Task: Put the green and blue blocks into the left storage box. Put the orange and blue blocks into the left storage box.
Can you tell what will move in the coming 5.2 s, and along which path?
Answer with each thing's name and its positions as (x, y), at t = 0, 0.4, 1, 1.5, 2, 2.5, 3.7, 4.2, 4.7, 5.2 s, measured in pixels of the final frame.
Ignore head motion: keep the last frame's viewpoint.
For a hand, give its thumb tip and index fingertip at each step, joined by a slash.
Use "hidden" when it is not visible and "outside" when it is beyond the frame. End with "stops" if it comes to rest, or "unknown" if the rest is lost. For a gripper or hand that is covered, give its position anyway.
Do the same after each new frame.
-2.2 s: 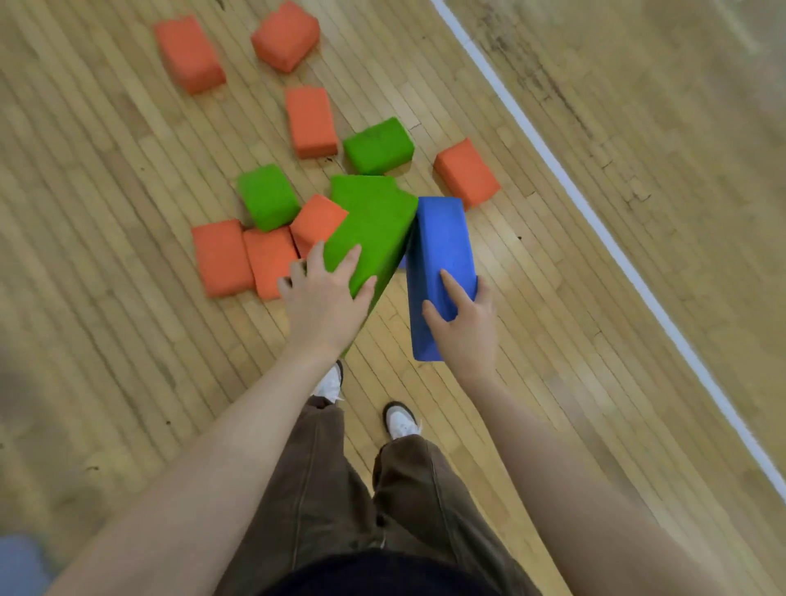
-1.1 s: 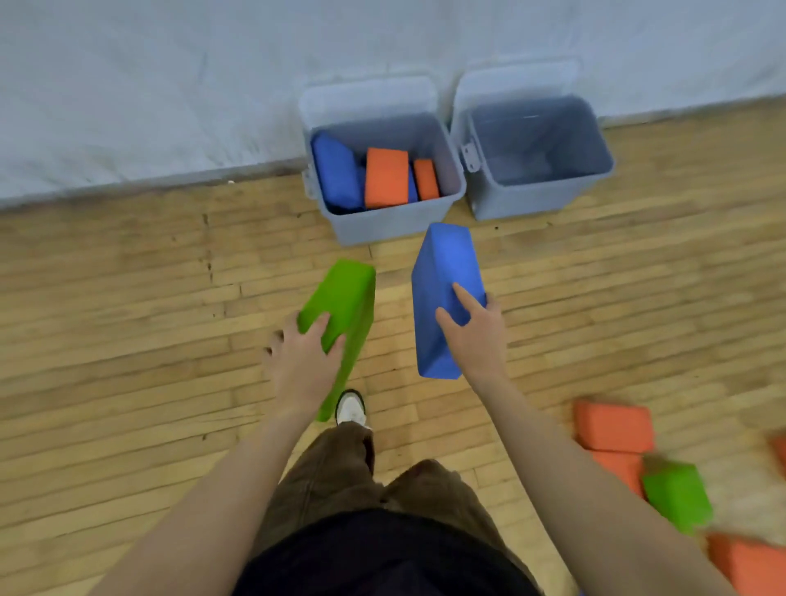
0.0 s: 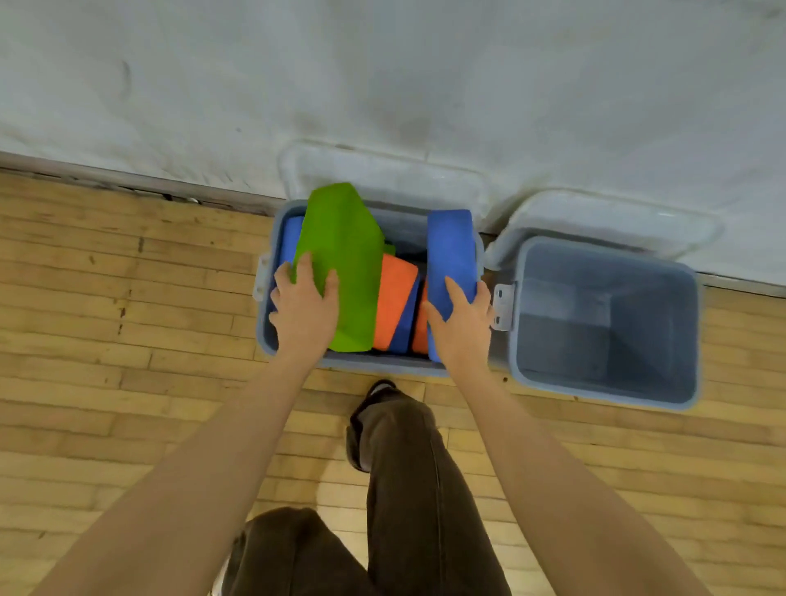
green foam block: (341, 267) (334, 303) (357, 305) (357, 305) hidden hidden hidden hidden hidden hidden
blue foam block: (452, 280) (440, 301) (442, 303) (442, 303) hidden hidden hidden hidden hidden hidden
left hand: (333, 274)/(307, 255) (299, 331)/(289, 324) outside outside outside outside outside outside outside outside
right hand: (427, 302)/(450, 276) (439, 344)/(446, 327) outside outside outside outside outside outside outside outside

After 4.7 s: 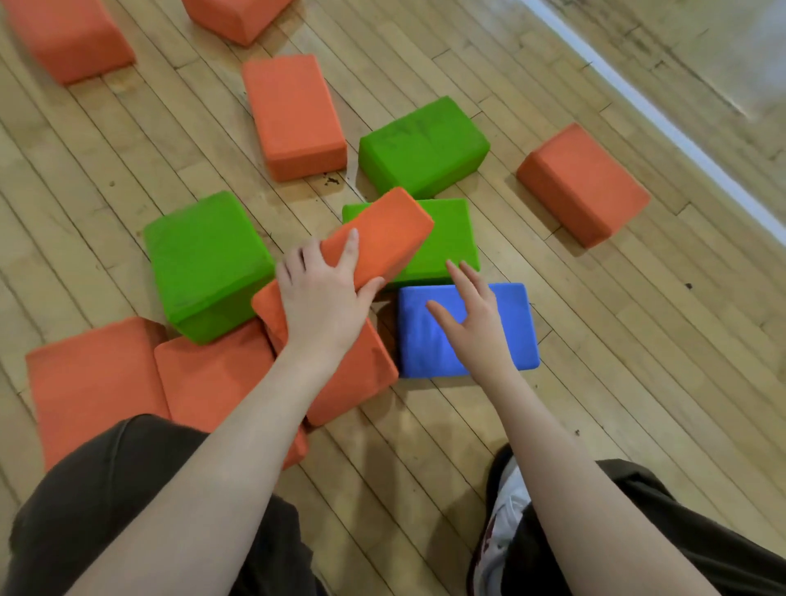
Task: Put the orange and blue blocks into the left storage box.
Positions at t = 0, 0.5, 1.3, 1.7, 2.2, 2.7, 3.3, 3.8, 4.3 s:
orange foam block: (350, 264) (365, 265) (433, 300) (445, 308) (487, 326) (495, 364) (476, 335) (478, 297) hidden
blue foam block: (467, 329) (471, 333) (502, 392) (504, 388) (541, 410) (547, 410) (543, 362) (580, 317) hidden
left hand: (373, 284)/(344, 243) (382, 293)/(362, 246) (445, 336)/(434, 287) (457, 345)/(447, 296) (499, 368)/(496, 320) (520, 380)/(511, 336) (485, 360)/(477, 316) (514, 323)/(478, 262) unknown
right hand: (428, 299)/(450, 258) (415, 320)/(444, 284) (482, 370)/(501, 336) (450, 362)/(488, 334) (523, 384)/(571, 381) (538, 408)/(580, 385) (512, 367)/(560, 352) (562, 352)/(611, 288) unknown

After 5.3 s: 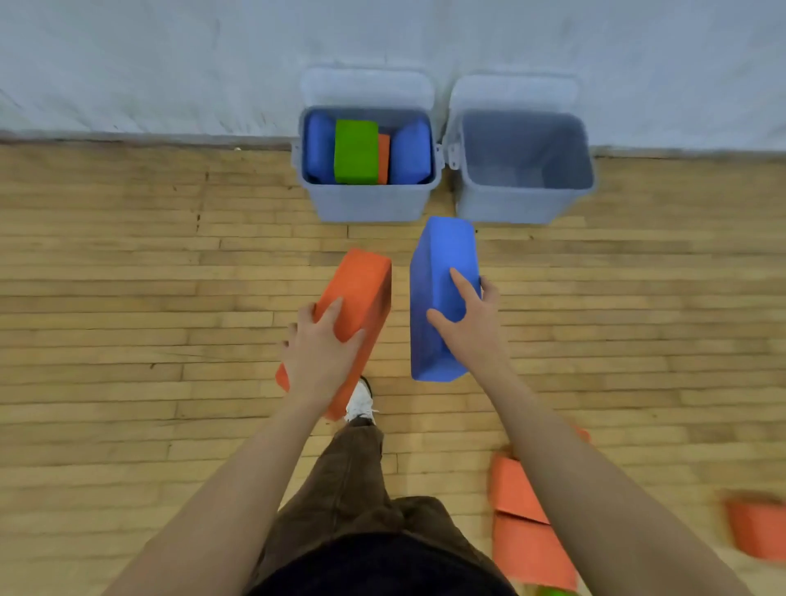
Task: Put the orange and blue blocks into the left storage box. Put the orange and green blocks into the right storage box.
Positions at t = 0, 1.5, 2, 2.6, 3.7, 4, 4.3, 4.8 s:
orange foam block: (344, 326) (359, 125) (348, 129) (348, 129) hidden hidden hidden hidden
blue foam block: (445, 297) (392, 123) (389, 129) (389, 129) hidden hidden hidden hidden
left hand: (363, 325)/(338, 295) (354, 119)/(341, 110) (354, 94)/(345, 92) (324, 114)/(320, 128) (571, 435)/(558, 434) (625, 378)/(611, 381) (728, 378)/(714, 376) (649, 453)/(649, 456)
right hand: (430, 309)/(454, 268) (386, 128)/(389, 115) (394, 100)/(393, 97) (411, 136)/(412, 144) (524, 562)/(515, 554) (650, 521)/(628, 511) (724, 463)/(710, 456) (624, 467)/(618, 474)

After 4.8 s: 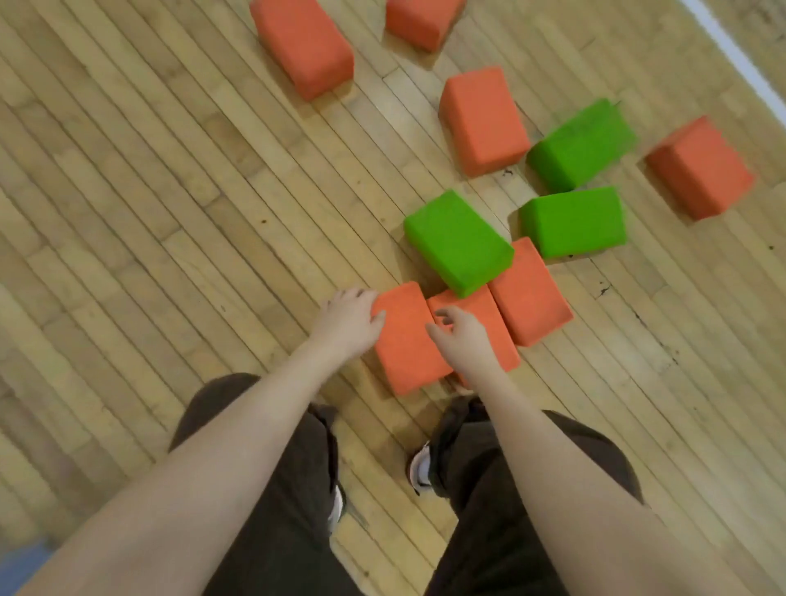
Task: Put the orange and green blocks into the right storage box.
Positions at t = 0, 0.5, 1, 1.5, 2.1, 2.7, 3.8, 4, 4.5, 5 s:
orange foam block: (408, 338) (401, 339) (395, 343) (386, 321) (383, 283) (372, 239) (345, 251) (363, 240) (378, 239) (300, 305)
green foam block: (458, 242) (458, 242) (458, 242) (458, 242) (458, 242) (462, 236) (410, 250) (424, 247) (448, 245) (439, 274)
left hand: (384, 308)/(376, 291) (408, 313)/(411, 279) (392, 329)/(398, 288) (377, 315)/(379, 279) (362, 301)/(361, 253) (374, 268)/(358, 243) (349, 282)/(332, 260) (366, 271)/(350, 248) (379, 261)/(361, 235) (160, 433)/(95, 318)
right hand: (426, 326)/(431, 316) (409, 332)/(435, 309) (397, 343)/(425, 317) (387, 330)/(412, 302) (379, 306)/(387, 270) (429, 265)/(444, 241) (404, 261)/(410, 246) (397, 279)/(426, 239) (430, 273)/(447, 240) (385, 394)/(426, 275)

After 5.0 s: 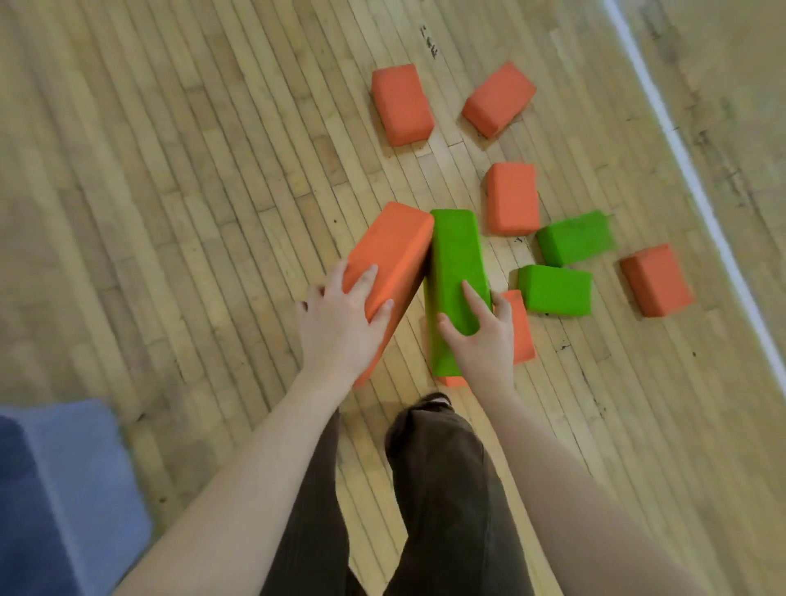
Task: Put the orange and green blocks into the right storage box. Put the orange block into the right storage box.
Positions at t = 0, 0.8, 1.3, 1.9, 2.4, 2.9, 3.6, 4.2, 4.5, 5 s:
orange foam block: (383, 283) (203, 541) outside outside outside outside hidden hidden hidden hidden
green foam block: (458, 290) (252, 444) (90, 576) outside (17, 494) (17, 494) (17, 494) hidden hidden hidden
orange foam block: (452, 380) (452, 380) (452, 380) (452, 380) (452, 380) (452, 380) (452, 380) (452, 380) (452, 380) (461, 344)
left hand: (388, 297)/(369, 260) outside outside outside outside outside outside (463, 380)/(454, 379) (495, 281)/(492, 274) (482, 319)/(492, 313)
right hand: (441, 314)/(465, 281) outside/(180, 592) outside outside outside outside outside (584, 443)/(565, 440) (534, 334)/(529, 331) (480, 349)/(495, 351)

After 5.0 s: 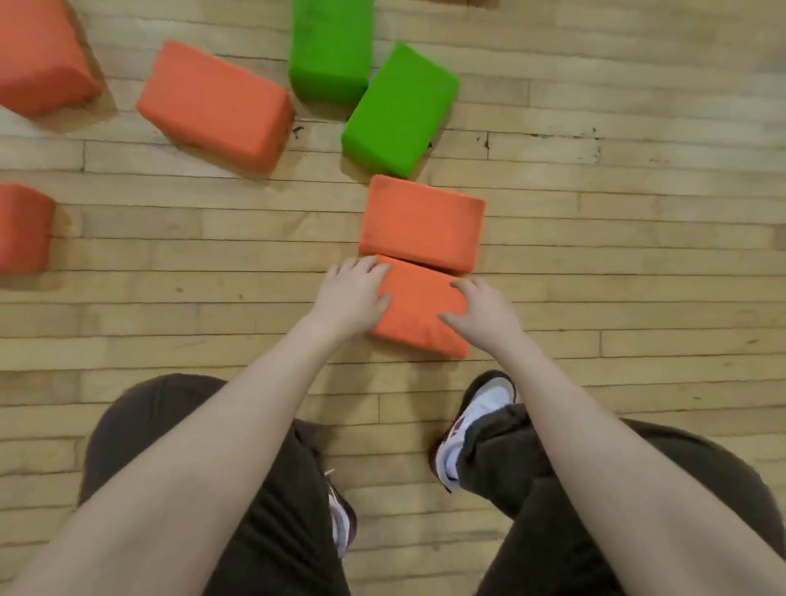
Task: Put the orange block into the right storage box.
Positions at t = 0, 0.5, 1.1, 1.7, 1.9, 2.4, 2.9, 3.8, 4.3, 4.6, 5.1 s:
orange foam block: (415, 307) (414, 308) (410, 322) (364, 267) (329, 220) (325, 214) (301, 213) (299, 237) (200, 242) outside outside
orange foam block: (422, 224) (422, 224) (422, 224) (422, 224) (422, 224) (414, 226) (383, 250) (381, 254) (417, 263) hidden hidden
left hand: (389, 291)/(385, 261) (403, 298)/(401, 259) (386, 322)/(380, 295) (322, 288)/(324, 249) (293, 265)/(278, 226) (326, 254)/(299, 217) (303, 254)/(275, 225) (302, 261)/(269, 229) outside unknown
right hand: (438, 311)/(451, 280) (413, 318)/(443, 269) (410, 322)/(429, 292) (347, 282)/(354, 253) (322, 248)/(314, 213) (377, 261)/(379, 207) (349, 240)/(350, 209) (354, 252)/(351, 197) (273, 234)/outside unknown

